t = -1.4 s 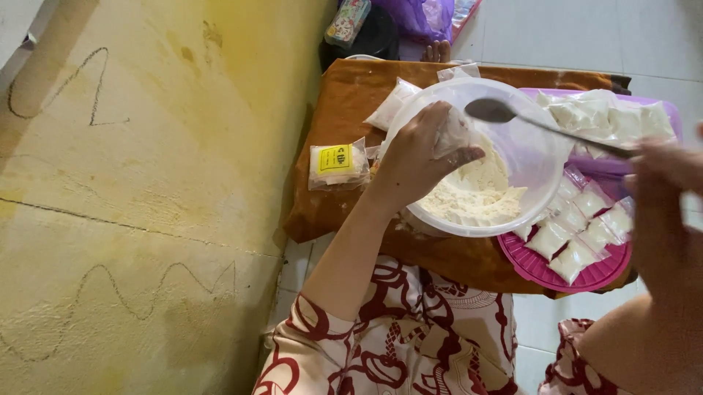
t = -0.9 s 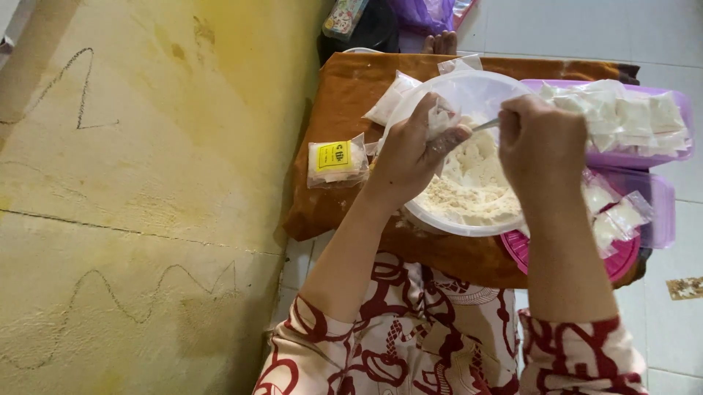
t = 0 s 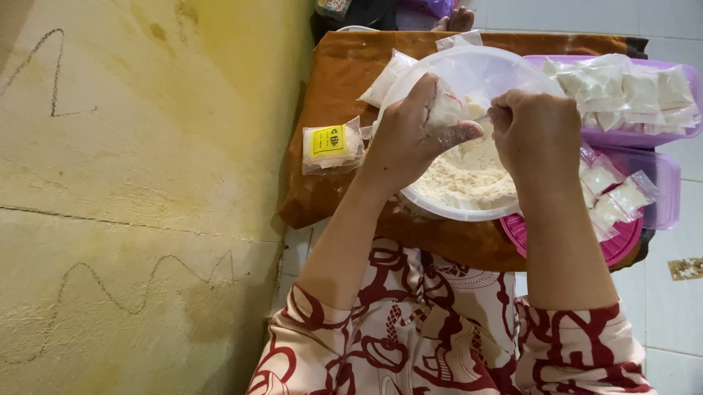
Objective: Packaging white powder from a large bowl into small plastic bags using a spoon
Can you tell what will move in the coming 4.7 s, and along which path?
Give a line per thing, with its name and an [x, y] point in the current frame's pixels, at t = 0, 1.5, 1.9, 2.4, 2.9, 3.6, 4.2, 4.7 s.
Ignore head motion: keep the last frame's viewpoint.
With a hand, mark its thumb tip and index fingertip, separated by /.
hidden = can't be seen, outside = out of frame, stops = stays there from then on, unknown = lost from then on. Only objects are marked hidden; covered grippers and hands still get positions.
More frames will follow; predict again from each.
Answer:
metal spoon: [483, 116] [539, 83] [613, 73] [590, 90] [510, 119] [609, 62] [477, 120] [477, 116]
small clear zip bag: [445, 112] [447, 107] [459, 116] [459, 119] [452, 118] [446, 104] [434, 101] [437, 102]
left hand: [478, 135]/[445, 95] [479, 129]/[448, 92] [486, 139]/[451, 88] [487, 144]/[454, 98] [486, 137]/[456, 99] [475, 117]/[453, 95] [463, 105]/[445, 86] [468, 113]/[445, 89]
right hand: [498, 111]/[501, 101] [603, 75]/[601, 53] outside outside [555, 109]/[558, 104] [696, 131]/[696, 83] [499, 111]/[501, 103] [485, 120]/[486, 115]

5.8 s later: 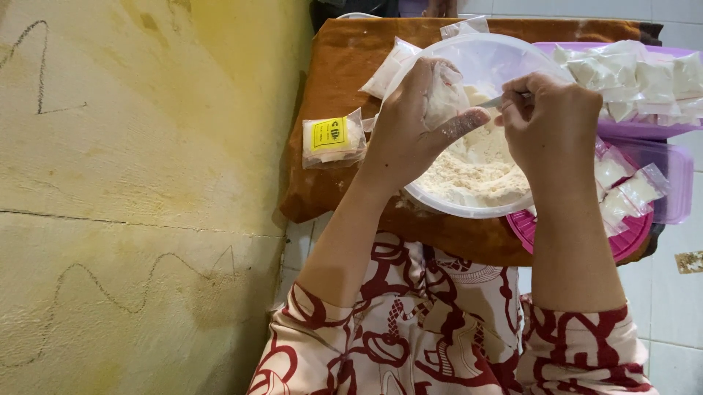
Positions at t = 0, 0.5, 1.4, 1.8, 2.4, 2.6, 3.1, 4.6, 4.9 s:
metal spoon: [494, 102] [567, 80] [565, 89] [537, 116] [498, 113] [490, 120] hidden hidden hidden
small clear zip bag: [445, 100] [456, 95] [459, 109] [454, 105] [450, 94] [448, 89] [467, 103] [472, 123] [473, 120]
left hand: [483, 117]/[453, 77] [483, 112]/[454, 85] [495, 134]/[455, 112] [485, 125]/[473, 95] [482, 115]/[459, 90] [480, 106]/[452, 79] [468, 132]/[462, 75] [462, 98]/[458, 102] [460, 94]/[459, 99]
right hand: [507, 103]/[510, 88] [663, 79]/[668, 49] [659, 63]/outside [605, 146]/[616, 134] [520, 98]/[520, 100] [510, 113]/[509, 119] [485, 119]/[497, 109] [503, 99]/[504, 102] [498, 102]/[501, 100]

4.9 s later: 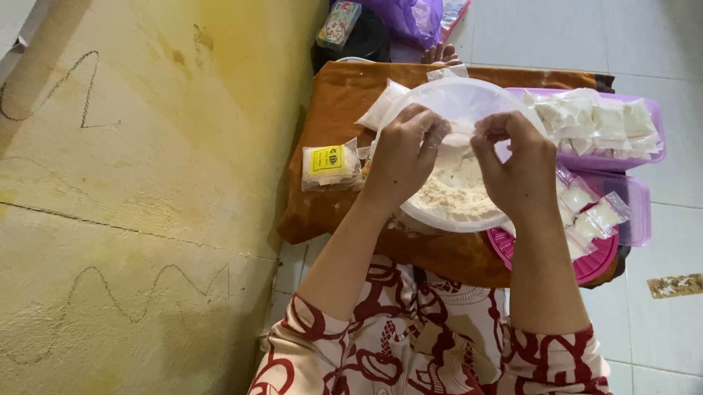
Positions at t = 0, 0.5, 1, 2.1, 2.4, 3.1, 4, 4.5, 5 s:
small clear zip bag: [457, 150] [459, 152] [461, 153] [457, 157] [456, 160] [456, 151] [450, 157] [514, 135] [548, 208]
left hand: [445, 128]/[445, 132] [448, 133]/[446, 135] [451, 142]/[454, 123] [449, 146]/[440, 134] [451, 148]/[444, 132] [443, 137]/[420, 135] [445, 143]/[426, 121] [439, 131]/[416, 125] [439, 136]/[420, 130]
right hand: [478, 136]/[481, 134] [477, 142]/[481, 136] [481, 143]/[485, 135] [469, 148]/[479, 130] [467, 148]/[476, 134] [479, 136]/[495, 134] [460, 141]/[462, 135] [546, 130]/[553, 133] [554, 220]/[555, 217]

